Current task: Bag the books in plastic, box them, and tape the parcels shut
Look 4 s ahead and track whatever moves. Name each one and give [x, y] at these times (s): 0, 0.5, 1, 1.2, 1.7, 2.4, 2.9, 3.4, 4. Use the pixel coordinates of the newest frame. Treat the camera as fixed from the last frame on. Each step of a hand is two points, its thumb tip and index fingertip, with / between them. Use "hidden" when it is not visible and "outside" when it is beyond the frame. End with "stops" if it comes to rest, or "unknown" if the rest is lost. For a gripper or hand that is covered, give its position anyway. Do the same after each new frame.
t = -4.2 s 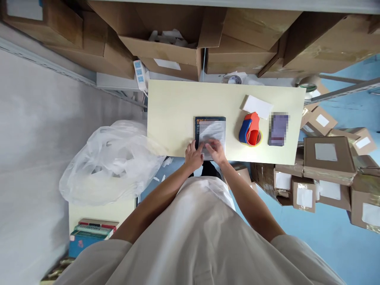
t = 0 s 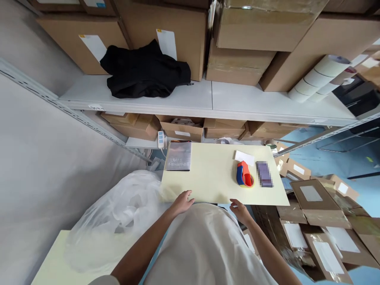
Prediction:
left hand: [194, 200]/[193, 192] [211, 198]/[207, 191] [186, 224]/[182, 215] [160, 257]/[161, 250] outside outside outside outside unknown
right hand: [231, 207]/[229, 202] [236, 197]/[231, 194] [210, 205]/[208, 202] [186, 220]/[185, 214] [159, 248]/[159, 243] outside outside outside outside

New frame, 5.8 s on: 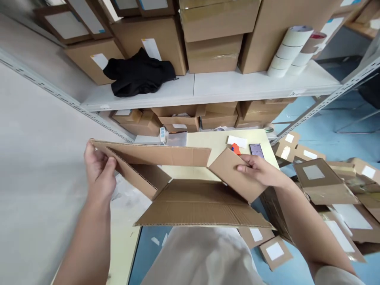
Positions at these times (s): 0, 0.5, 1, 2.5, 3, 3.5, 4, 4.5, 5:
brown cardboard box: [187, 182] [171, 141] [185, 141] [180, 144] [180, 145] [194, 147] [197, 137] [196, 136] [197, 133]
left hand: [120, 157]/[102, 137] [154, 126]/[143, 109] [168, 131]/[155, 116] [165, 154]/[167, 146] [160, 179]/[164, 155] [177, 174]/[176, 156] [182, 165]/[181, 152] [182, 161]/[181, 150] [179, 151]/[176, 149]
right hand: [237, 167]/[237, 170] [230, 139]/[235, 143] [226, 143]/[230, 147] [218, 153]/[212, 152] [226, 166]/[219, 152] [229, 171]/[224, 166] [227, 154]/[222, 151] [228, 147]/[225, 154] [228, 147]/[228, 153]

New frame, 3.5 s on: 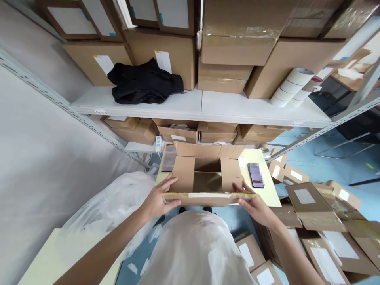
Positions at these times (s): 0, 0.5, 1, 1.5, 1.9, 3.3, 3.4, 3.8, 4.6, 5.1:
brown cardboard box: [207, 174] [207, 164] [207, 163] [207, 159] [208, 162] [206, 171] [206, 174] [203, 175] stops
orange and blue tape dispenser: [237, 170] [237, 170] [237, 170] [237, 170] [237, 170] [237, 170] [237, 170] [237, 170] [238, 172] [239, 161]
left hand: [181, 199]/[179, 177] [186, 188]/[184, 172] [187, 183]/[184, 170] [183, 171]/[178, 167] [185, 167]/[168, 148] [187, 169]/[182, 151] [187, 171]/[182, 152] [187, 177]/[181, 160] [202, 179]/[203, 170] [201, 179]/[203, 171]
right hand: [237, 200]/[230, 191] [235, 180]/[228, 174] [237, 173]/[231, 177] [235, 171]/[233, 176] [233, 148]/[243, 129] unknown

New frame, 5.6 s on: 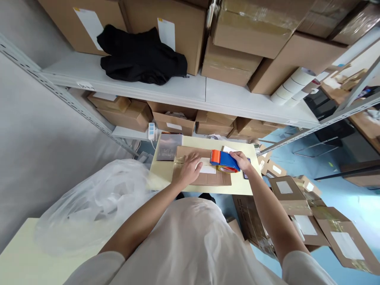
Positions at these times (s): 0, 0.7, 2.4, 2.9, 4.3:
orange and blue tape dispenser: [225, 161] [226, 162] [220, 164] [242, 160] hidden
left hand: [202, 163]/[203, 157] [212, 157]/[211, 158] unknown
right hand: [229, 152]/[233, 161] [231, 152]/[236, 161] [224, 157]/[234, 165] [240, 158]/[247, 167] unknown

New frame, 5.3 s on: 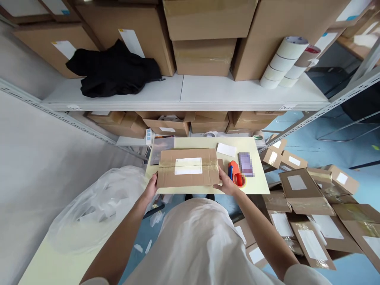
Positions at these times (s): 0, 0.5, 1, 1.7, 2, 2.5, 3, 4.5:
brown cardboard box: [188, 167] [190, 163] [192, 164] [193, 170] [192, 167] [191, 171] [195, 162] [198, 161]
left hand: [153, 173]/[164, 168] [159, 150]/[171, 152] [171, 170]/[164, 156] [150, 151]/[147, 145] [159, 157]/[158, 156] [172, 197]/[165, 163] [177, 184]/[166, 159] [162, 162]/[159, 160]
right hand: [213, 189]/[216, 164] [218, 151]/[215, 151] [217, 167]/[220, 159] [237, 154]/[237, 150] [230, 155]/[231, 149] [216, 175]/[210, 153] [212, 161]/[216, 145] [170, 185]/[170, 170]

